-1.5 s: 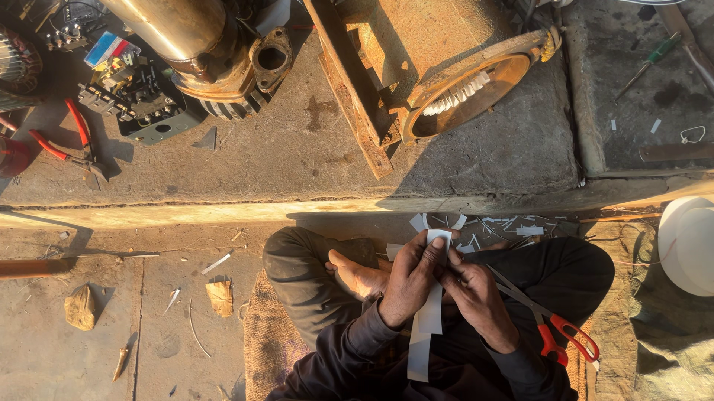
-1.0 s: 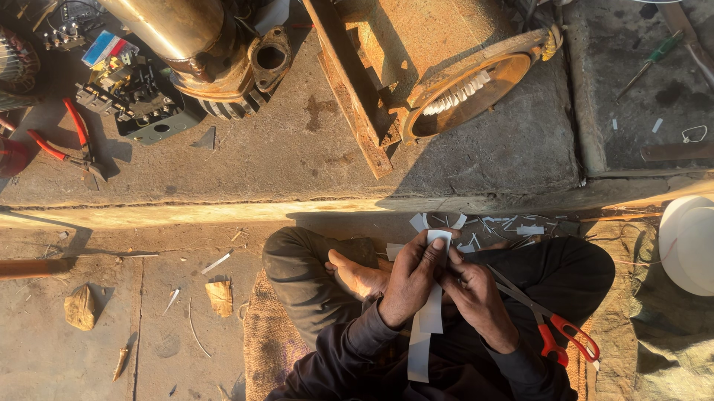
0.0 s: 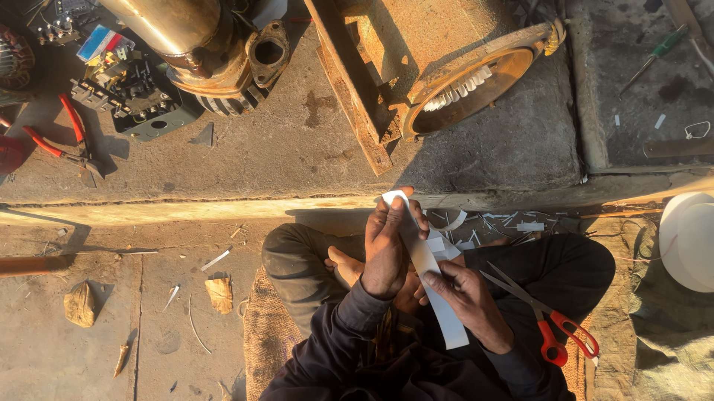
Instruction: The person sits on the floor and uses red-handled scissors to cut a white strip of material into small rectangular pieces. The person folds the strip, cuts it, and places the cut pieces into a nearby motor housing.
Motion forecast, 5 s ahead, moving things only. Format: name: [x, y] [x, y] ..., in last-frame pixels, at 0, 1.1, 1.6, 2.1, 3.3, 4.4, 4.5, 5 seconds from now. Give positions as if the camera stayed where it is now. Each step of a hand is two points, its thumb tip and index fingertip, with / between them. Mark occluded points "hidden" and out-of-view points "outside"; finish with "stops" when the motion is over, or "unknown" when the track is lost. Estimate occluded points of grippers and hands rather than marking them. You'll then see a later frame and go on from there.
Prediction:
red-handled scissors: [542, 312] [542, 312] [542, 312] [542, 312] [538, 312] [519, 308] [496, 308] [460, 284]
long white strip: [427, 270] [424, 261] [426, 261] [430, 259] [406, 223] [446, 212] [454, 214] [458, 230]
left hand: [395, 201]/[410, 191] [389, 196]/[403, 186] [399, 203]/[411, 185] [480, 320]/[508, 304] [382, 229]/[388, 221] [428, 210]/[427, 206] [432, 213]/[431, 208] [441, 230]/[442, 219]
right hand: [429, 277]/[418, 278] [427, 273]/[413, 276] [428, 275]/[414, 280] [441, 282]/[435, 282] [528, 290]/[532, 290] [511, 336]/[508, 297] [495, 345]/[483, 303] [455, 322]/[443, 272]

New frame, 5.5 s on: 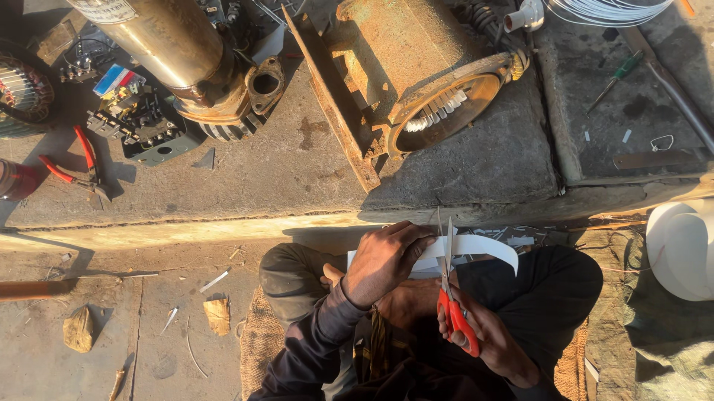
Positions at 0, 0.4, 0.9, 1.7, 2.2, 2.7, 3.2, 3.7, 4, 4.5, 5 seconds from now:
red-handled scissors: [446, 291] [447, 291] [447, 292] [447, 289] [457, 280] [518, 301] [542, 303] [541, 301] [542, 305] [547, 310] [547, 310]
long white strip: [442, 245] [442, 245] [437, 247] [431, 256] [428, 251] [408, 238] [397, 238] [392, 246] [379, 249] [367, 268] [364, 280]
left hand: [431, 244]/[432, 235] [430, 245]/[433, 234] [428, 245]/[430, 236] [434, 254]/[436, 244] [430, 246]/[431, 241] [409, 232]/[406, 227] [399, 232]/[395, 228] [390, 244]/[387, 237] [384, 246]/[384, 237] [373, 250]/[371, 238] [360, 261]/[359, 251]
right hand: [452, 332]/[440, 283] [462, 313]/[442, 286] [452, 326]/[444, 288] [450, 323]/[443, 283] [456, 312]/[458, 271] [511, 320]/[526, 294] [525, 335]/[542, 294] [536, 328]/[551, 301] [539, 331]/[553, 310] [433, 262]/[442, 245] [453, 250]/[446, 250]

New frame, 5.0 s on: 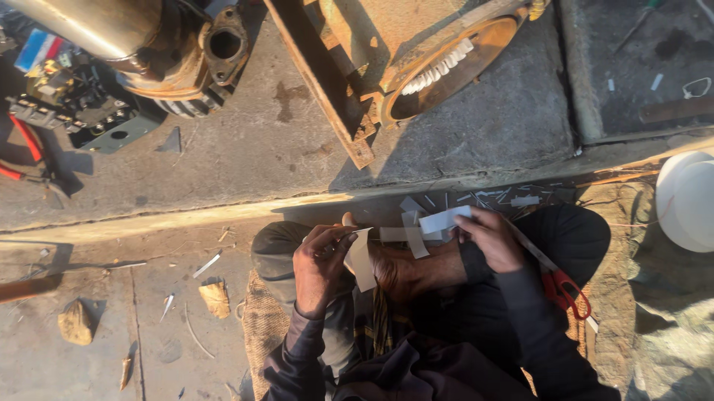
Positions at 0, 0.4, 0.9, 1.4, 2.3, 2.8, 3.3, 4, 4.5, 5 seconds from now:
rusty motor housing: [402, 39] [402, 39] [402, 39] [402, 39] [412, 5] [411, 4] [411, 1] [411, 18] [407, 16] [398, 17]
long white strip: [360, 258] [408, 256] [451, 273] [484, 203] [472, 206] stops
short white rectangular piece: [444, 219] [472, 214] [472, 214] hidden hidden hidden hidden hidden hidden hidden
left hand: [355, 238]/[353, 227] [391, 243]/[386, 235] [423, 247]/[426, 238] [398, 239]/[401, 225] [390, 3]/outside outside outside outside outside outside
right hand: [453, 214]/[445, 214] [471, 238]/[475, 210] [449, 244]/[438, 240] [480, 209]/[484, 182] outside outside outside [542, 21]/[508, 38] outside outside

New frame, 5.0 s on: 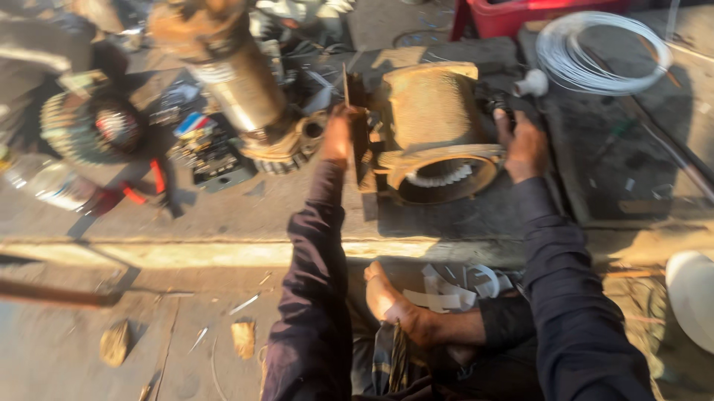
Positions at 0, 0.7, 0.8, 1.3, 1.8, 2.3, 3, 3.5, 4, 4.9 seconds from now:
rusty motor housing: [433, 128] [409, 144] [406, 143] [395, 169] [392, 168] [399, 156] [404, 151] [408, 146] [404, 146] [385, 180]
left hand: [357, 82]/[370, 85] [298, 143]/[315, 136] [296, 141]/[320, 130] [323, 232]/[310, 207] [362, 182]/[306, 155] [385, 123]/[333, 84] [411, 88]/[368, 32] [418, 73]/[378, 31] [339, 197]/[367, 180] [319, 215]/[332, 233]
right hand: [490, 96]/[502, 101] [430, 89]/[433, 83] [431, 89]/[435, 84] [415, 104]/[418, 98] [421, 102]/[416, 90] [420, 93]/[412, 80] [478, 86]/[465, 80] [440, 98]/[442, 99] [439, 98]/[453, 93] [370, 206]/[393, 204]

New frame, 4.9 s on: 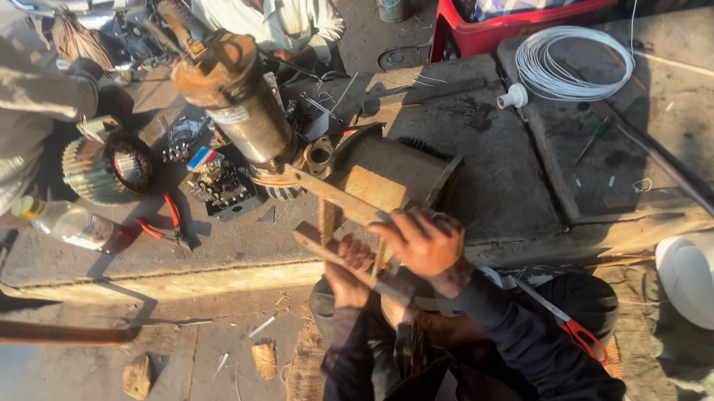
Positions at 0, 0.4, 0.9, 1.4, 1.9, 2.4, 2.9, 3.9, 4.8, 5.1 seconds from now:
rusty motor housing: [385, 195] [361, 202] [416, 130] [445, 129] [441, 137] [468, 126] [426, 139] [447, 133] [465, 123] [468, 124]
left hand: [326, 234]/[341, 250] [289, 247]/[300, 258] [334, 104]/[357, 102] [469, 27]/[477, 36] [428, 102]/[424, 94] [451, 178]/[435, 136] [410, 204]/[374, 171] [424, 192]/[405, 159] [436, 191]/[417, 147] [442, 192]/[423, 149]
right hand: [377, 223]/[398, 220] [348, 214]/[377, 210] [452, 72]/[475, 76] [505, 62]/[515, 100] [514, 75]/[518, 112] [530, 114]/[515, 140] [584, 66]/[582, 91] outside/[694, 229] [504, 84]/[526, 54] [518, 101]/[529, 76]

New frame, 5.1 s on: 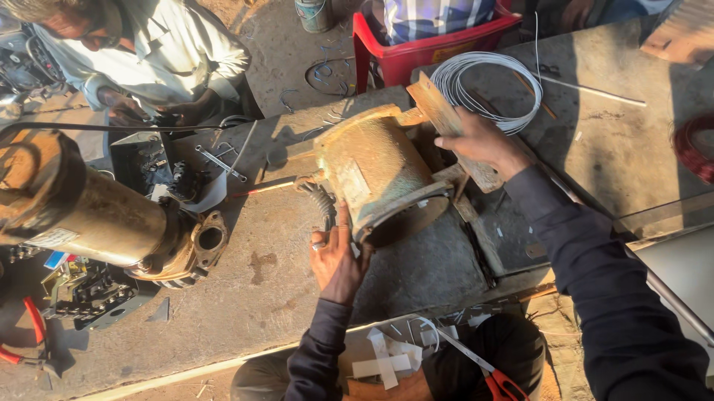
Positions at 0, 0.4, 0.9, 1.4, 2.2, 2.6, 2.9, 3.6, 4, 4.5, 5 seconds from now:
rusty motor housing: [385, 169] [382, 172] [381, 170] [383, 166] [373, 186] [348, 210] [346, 216] [328, 228] [337, 224] [362, 207] [362, 207]
left hand: [367, 245]/[339, 204] [368, 245]/[338, 206] [368, 241]/[339, 199] [374, 229]/[343, 189] [372, 254]/[329, 207] [347, 281]/[306, 241] [329, 288]/[292, 251] [293, 307]/[257, 274] [309, 305]/[275, 270] [336, 324]/[301, 298] outside/[351, 381]
right hand: [432, 142]/[442, 111] [441, 111]/[452, 95] [652, 148]/[524, 126] [442, 121]/[478, 106] [419, 163]/[456, 144] [428, 183]/[446, 154] [576, 283]/[559, 252] [498, 322]/[502, 309] [507, 314]/[505, 305] [511, 323]/[521, 308] [429, 359]/[366, 359]

